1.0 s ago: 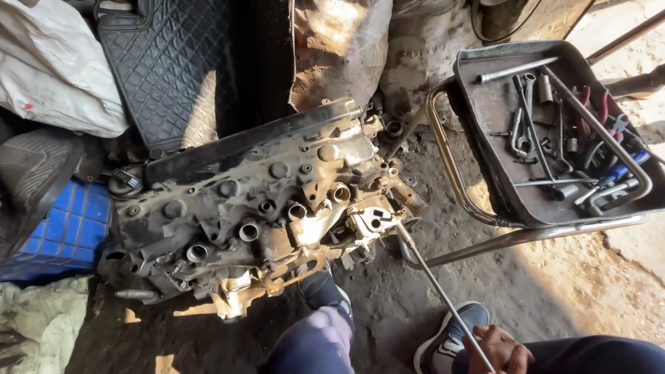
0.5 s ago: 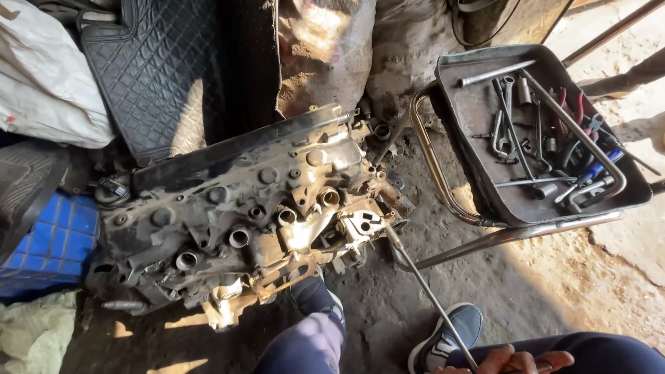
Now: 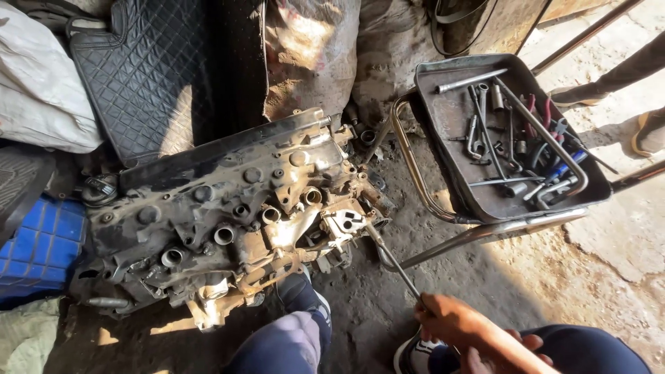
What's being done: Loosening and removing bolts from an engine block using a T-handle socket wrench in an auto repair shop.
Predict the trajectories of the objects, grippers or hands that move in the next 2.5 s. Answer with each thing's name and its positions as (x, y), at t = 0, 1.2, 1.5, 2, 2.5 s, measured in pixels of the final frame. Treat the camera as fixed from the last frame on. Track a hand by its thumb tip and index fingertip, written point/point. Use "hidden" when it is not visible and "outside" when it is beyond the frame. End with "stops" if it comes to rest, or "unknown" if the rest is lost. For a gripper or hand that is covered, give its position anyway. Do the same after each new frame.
T-handle socket wrench: (409, 284) (420, 289) (415, 281) (395, 275) (405, 275)
engine block: (231, 218) (231, 218) (231, 218) (220, 201) (240, 193)
left hand: (479, 355)/(480, 351) (485, 363)/(458, 344) (460, 341)/(461, 341) (416, 302)/(429, 308) (424, 286)/(434, 311)
right hand: (421, 316)/(420, 320) (414, 298)/(421, 319) (411, 295)/(419, 318) (414, 277)/(415, 311) (453, 291)/(441, 321)

